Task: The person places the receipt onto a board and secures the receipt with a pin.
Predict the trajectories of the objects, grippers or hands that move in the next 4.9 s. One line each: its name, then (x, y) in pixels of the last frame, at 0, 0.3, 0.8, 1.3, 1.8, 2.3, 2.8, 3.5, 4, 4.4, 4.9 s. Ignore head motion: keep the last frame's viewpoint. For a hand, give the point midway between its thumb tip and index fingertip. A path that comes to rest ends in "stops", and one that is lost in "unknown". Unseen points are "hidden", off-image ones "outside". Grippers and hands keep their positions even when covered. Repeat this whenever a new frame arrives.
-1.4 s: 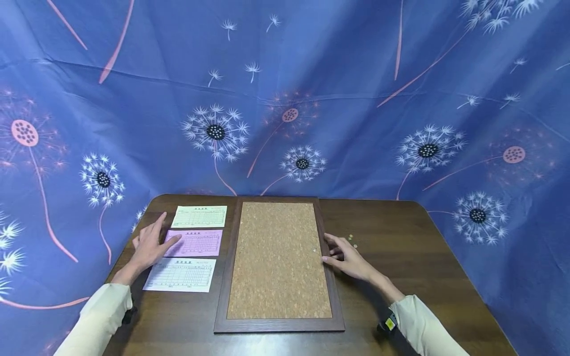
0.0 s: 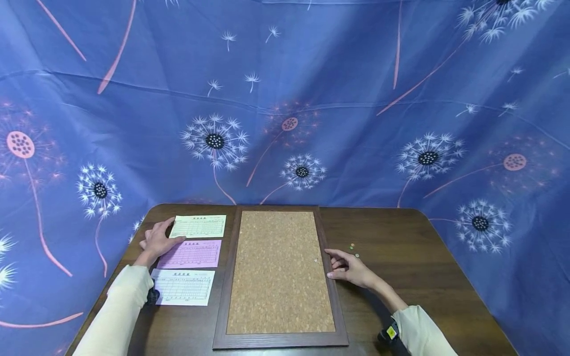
pale green receipt: (199, 226) (199, 226) (199, 226) (199, 226) (200, 227) (199, 227) (194, 225) (190, 226) (194, 223) (195, 218) (208, 214)
left hand: (180, 229) (181, 229) (181, 225) (181, 226) (183, 227) (182, 227) (173, 223) (169, 225) (172, 222) (173, 218) (186, 213)
right hand: (333, 265) (333, 265) (332, 264) (332, 264) (332, 264) (333, 263) (333, 263) (333, 263) (333, 259) (327, 245) (312, 240)

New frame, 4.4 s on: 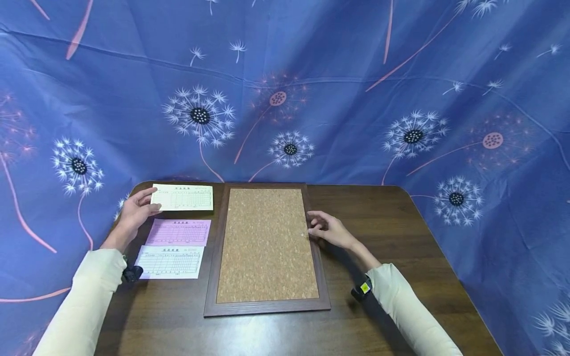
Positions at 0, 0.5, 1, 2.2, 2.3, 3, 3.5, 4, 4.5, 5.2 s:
pale green receipt: (182, 198) (196, 193) (213, 195) (235, 200) (237, 201) (245, 205) (253, 208) (260, 207) (261, 204) (264, 201)
left hand: (159, 197) (172, 192) (189, 193) (214, 196) (216, 197) (224, 202) (232, 207) (240, 206) (244, 203) (245, 201)
right hand: (314, 223) (299, 218) (279, 209) (266, 203) (266, 205) (273, 208) (282, 210) (288, 208) (287, 205) (291, 202)

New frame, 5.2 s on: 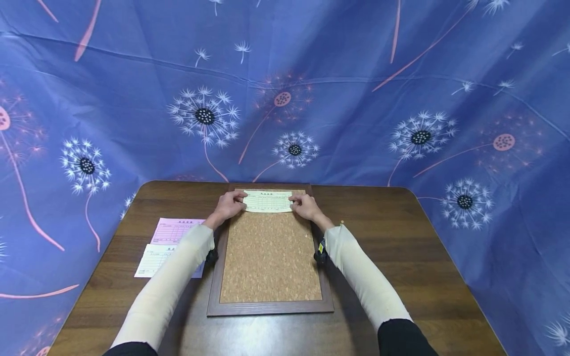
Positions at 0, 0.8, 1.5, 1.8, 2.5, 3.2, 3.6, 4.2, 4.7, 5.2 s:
right hand: (295, 202) (295, 206) (296, 214) (301, 219) (310, 225) (321, 223) (334, 221) (348, 224) (358, 223) (357, 230)

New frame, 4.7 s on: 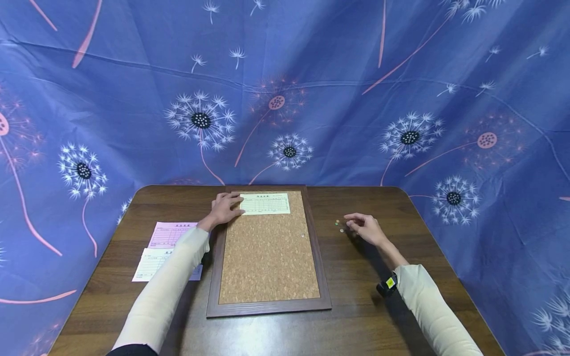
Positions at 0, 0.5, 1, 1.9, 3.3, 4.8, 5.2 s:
right hand: (353, 222) (352, 229) (349, 231) (349, 232) (350, 236) (345, 236) (343, 234)

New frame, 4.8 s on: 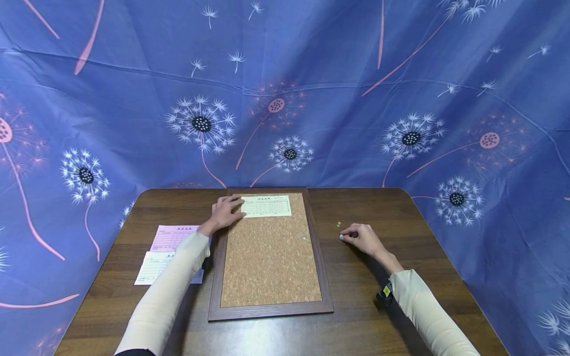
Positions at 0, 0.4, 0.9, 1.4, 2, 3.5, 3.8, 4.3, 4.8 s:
white push pin: (341, 235) (338, 235) (333, 231) (321, 229) (304, 221) (272, 197) (265, 197) stops
right hand: (347, 238) (345, 236) (340, 234) (328, 230) (310, 223) (276, 197) (270, 196) stops

